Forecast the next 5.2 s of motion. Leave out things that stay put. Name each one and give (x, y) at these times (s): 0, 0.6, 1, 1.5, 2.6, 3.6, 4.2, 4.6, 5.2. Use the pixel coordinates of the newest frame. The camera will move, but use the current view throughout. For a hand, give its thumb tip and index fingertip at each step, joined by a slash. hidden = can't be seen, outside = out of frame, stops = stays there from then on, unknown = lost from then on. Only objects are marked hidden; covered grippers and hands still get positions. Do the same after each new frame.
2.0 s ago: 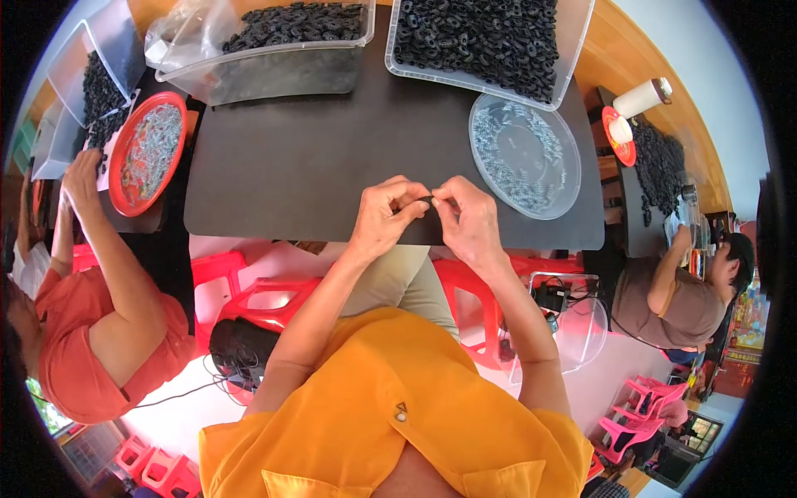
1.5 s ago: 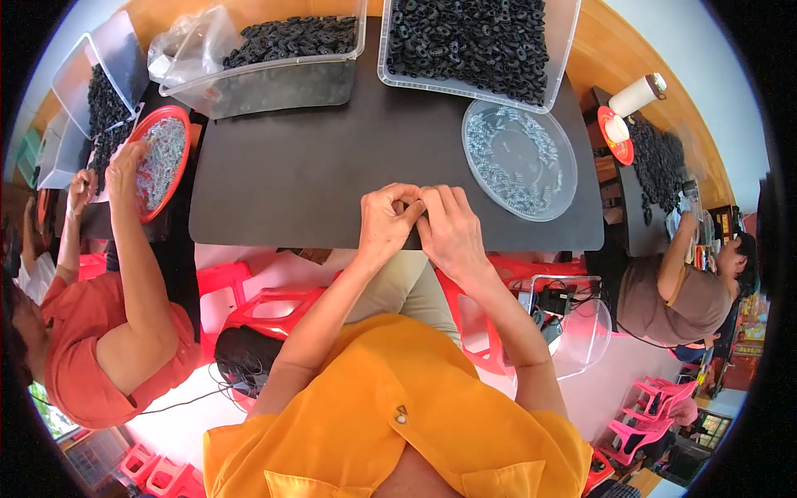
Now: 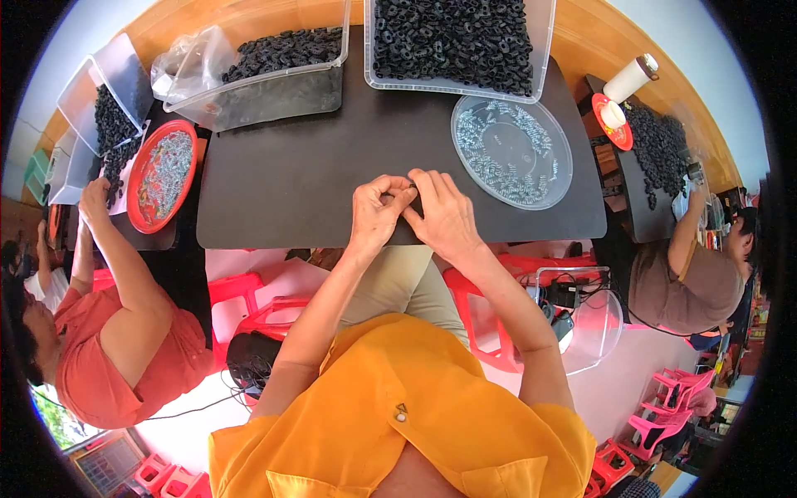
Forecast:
left hand: (412, 191)/(409, 188) (409, 191)/(415, 192) (411, 198)/(414, 202) (408, 191)/(412, 191) (421, 61)/(419, 50) (416, 186)/(418, 175) (420, 196)/(420, 185) unknown
right hand: (411, 203)/(415, 177) (417, 202)/(434, 191) (416, 207)/(432, 198) (435, 184)/(444, 168) (516, 148)/(518, 146) (439, 183)/(438, 176) (432, 188)/(433, 182) (448, 82)/(437, 77) (438, 93)/(439, 83)

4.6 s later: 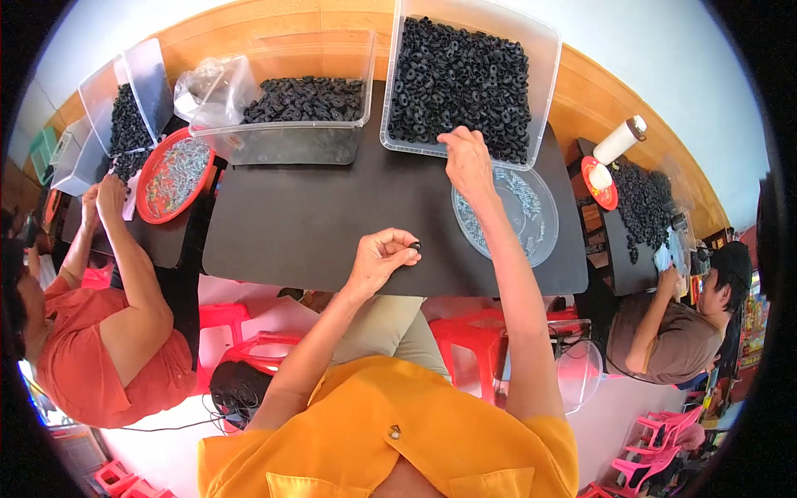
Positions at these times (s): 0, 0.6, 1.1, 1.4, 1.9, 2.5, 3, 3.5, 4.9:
small black plastic clip half: hidden hidden (430, 242) (424, 250) (424, 253) (423, 258) (425, 250) stops
right hand: (451, 147)/(443, 141) (442, 156)/(444, 147) (433, 239)/(428, 232) (428, 246)/(424, 237) (431, 253)/(427, 242) (429, 258)/(429, 255) (425, 260)/(429, 248) (417, 256)/(425, 238) (414, 256)/(430, 248)

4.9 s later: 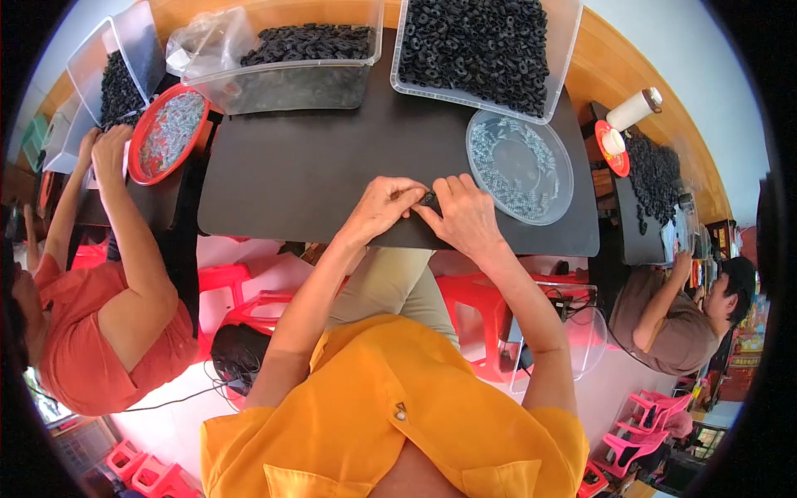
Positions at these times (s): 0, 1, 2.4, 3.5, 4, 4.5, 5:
left hand: (423, 198)/(420, 202) (416, 190)/(418, 201) (455, 78)/(459, 69) (435, 187)/(437, 178) stops
right hand: (425, 206)/(443, 198) (422, 202)/(444, 199) (433, 212)/(444, 222) (502, 149)/(506, 142) (513, 148)/(510, 144) (513, 148)/(518, 144) (533, 171)/(529, 163)

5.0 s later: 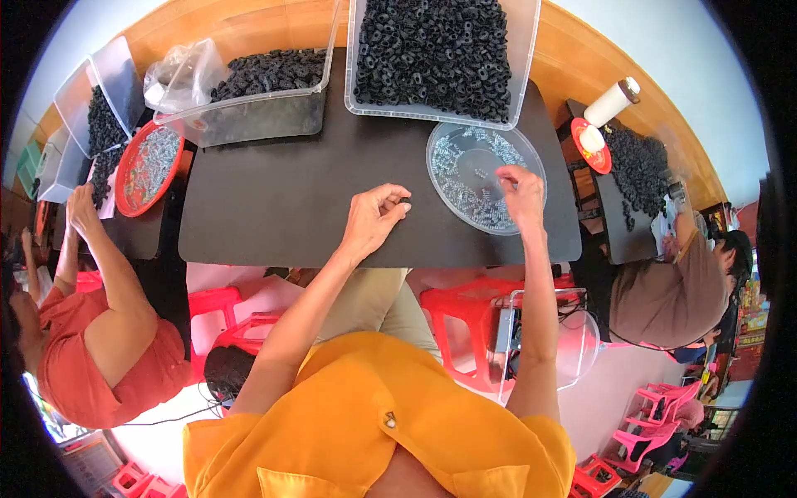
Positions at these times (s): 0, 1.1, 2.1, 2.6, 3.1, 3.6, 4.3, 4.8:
right hand: (503, 180)/(499, 171) (491, 165)/(493, 161) (501, 187)/(496, 182) (434, 195)/(434, 188) (412, 205)/(417, 199) (429, 115)/(428, 110) (415, 105)/(420, 100) (447, 115)/(443, 109)

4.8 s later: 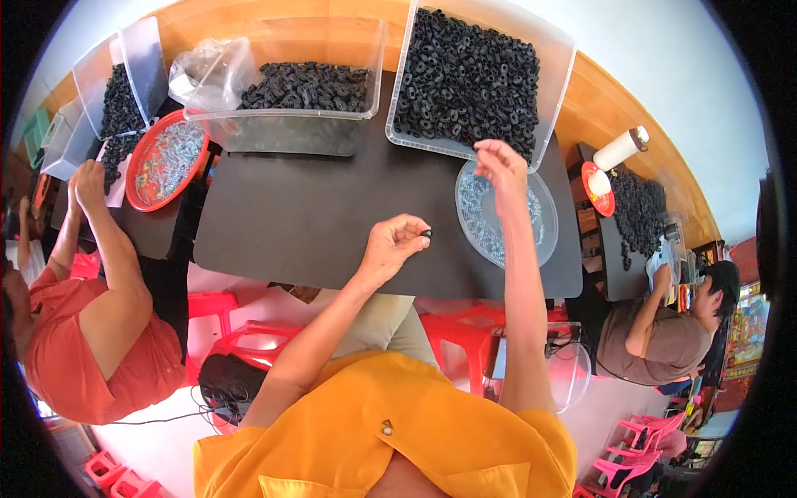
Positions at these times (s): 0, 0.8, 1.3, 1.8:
right hand: (480, 153)/(476, 147) (440, 238)/(438, 231) (441, 242)/(443, 237) (441, 241)/(442, 239)

